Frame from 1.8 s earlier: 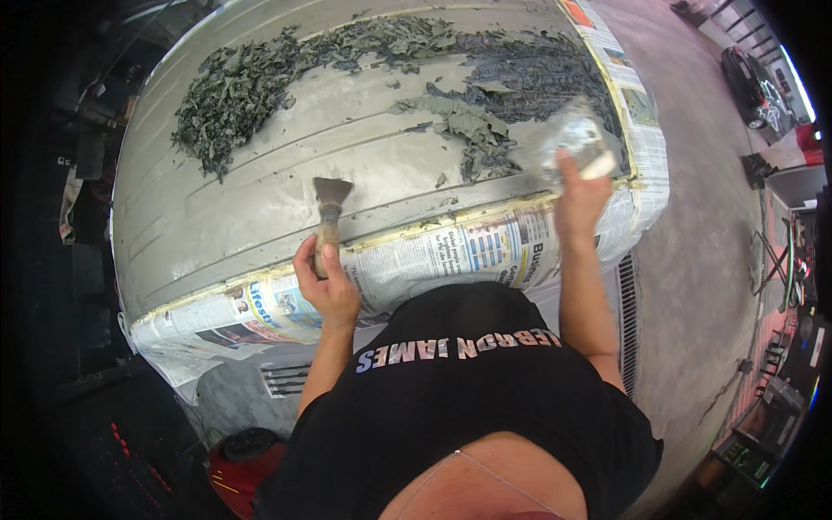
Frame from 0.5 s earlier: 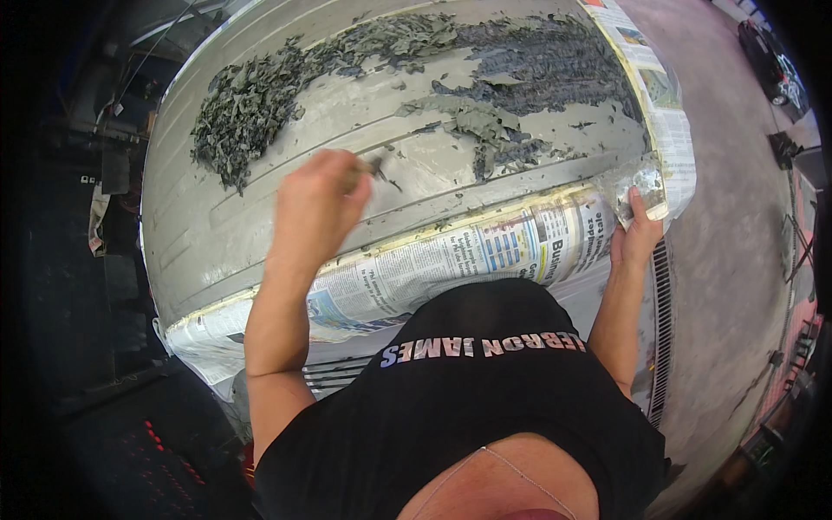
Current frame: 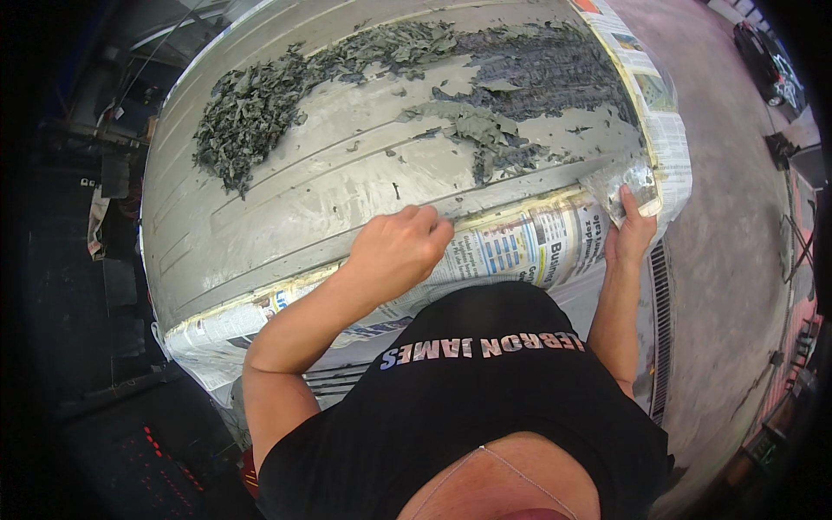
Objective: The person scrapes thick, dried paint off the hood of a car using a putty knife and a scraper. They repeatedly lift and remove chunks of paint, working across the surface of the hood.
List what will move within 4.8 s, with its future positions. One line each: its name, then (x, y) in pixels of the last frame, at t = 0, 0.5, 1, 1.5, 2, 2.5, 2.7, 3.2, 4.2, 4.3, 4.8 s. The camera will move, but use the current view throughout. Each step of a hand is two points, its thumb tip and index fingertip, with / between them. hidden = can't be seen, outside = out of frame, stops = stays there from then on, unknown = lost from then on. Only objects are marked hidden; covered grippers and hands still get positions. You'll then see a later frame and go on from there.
narrow putty knife with wooden handle: hidden hidden hidden hidden (418, 118) (428, 235) (421, 216) (403, 164) hidden hidden (321, 237)
left hand: (432, 240)/(433, 228) (475, 221)/(471, 202) (450, 173)/(452, 161) (472, 234)/(469, 215) (431, 134)/(417, 117) (429, 246)/(422, 230) (440, 251)/(434, 239) (399, 184)/(391, 177) (429, 242)/(429, 235) (409, 218)/(404, 210) (321, 250)/(310, 230)

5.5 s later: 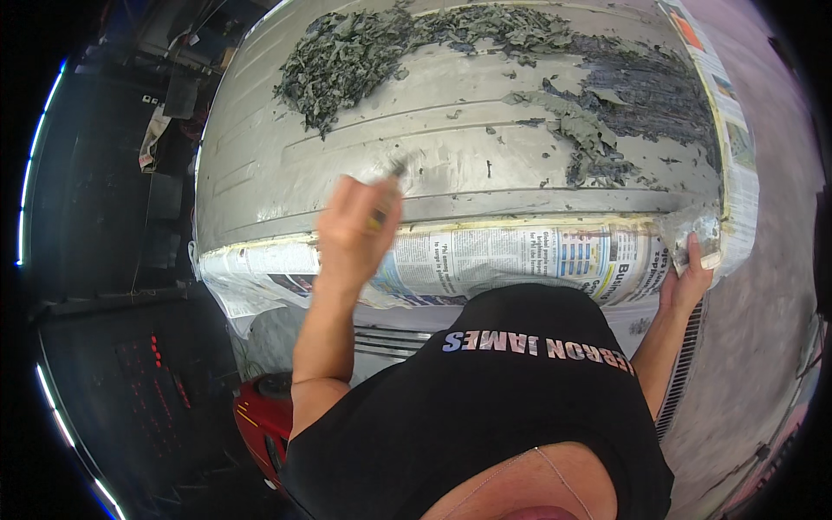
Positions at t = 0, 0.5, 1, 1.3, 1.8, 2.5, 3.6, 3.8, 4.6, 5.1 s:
narrow putty knife with wooden handle: (390, 190) (383, 69) (646, 130) (558, 112) (398, 109) (395, 181) (388, 193) (389, 191) (398, 183) (394, 183)
wide metal scraper with white grip: (692, 239) (695, 245) (691, 242) (696, 247) (724, 226) (749, 196) (731, 199) (731, 206) (727, 183) (733, 200)
left hand: (396, 200)/(387, 189) (397, 65)/(371, 71) (651, 144)/(637, 122) (527, 43)/(511, 32) (389, 123)/(374, 124) (406, 210)/(377, 197) (399, 221)/(368, 206) unknown
right hand: (693, 237)/(705, 226) (699, 243)/(709, 232) (695, 248)/(709, 238) (699, 253)/(712, 242) (727, 231)/(735, 221) (757, 193)/(760, 192) (737, 195)/(745, 196) (737, 200)/(745, 202) (733, 177)/(742, 178) (741, 196)/(749, 196)

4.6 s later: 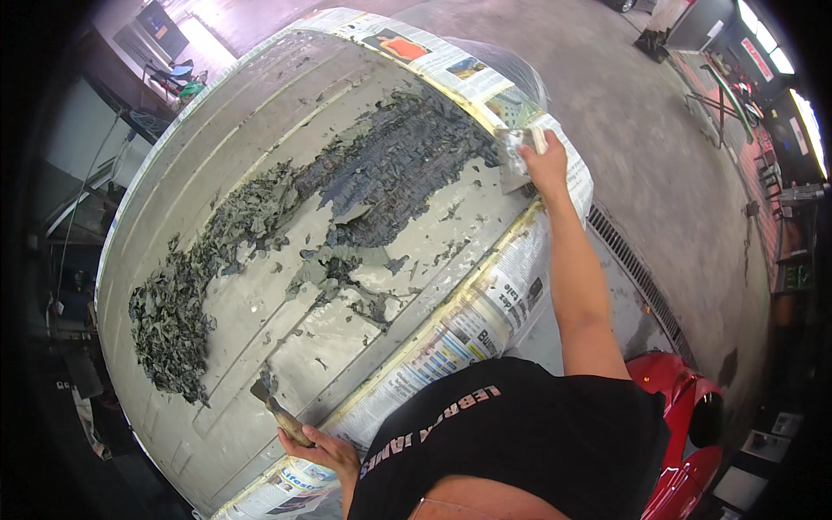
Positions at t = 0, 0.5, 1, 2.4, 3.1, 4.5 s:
wide metal scraper with white grip: (519, 156) (535, 164) (525, 159) (526, 167) (551, 154) (566, 220)
right hand: (519, 146)/(529, 135) (538, 154)/(547, 142) (527, 149)/(543, 135) (527, 158)/(537, 142) (553, 146)/(561, 136) (577, 225)/(580, 215)

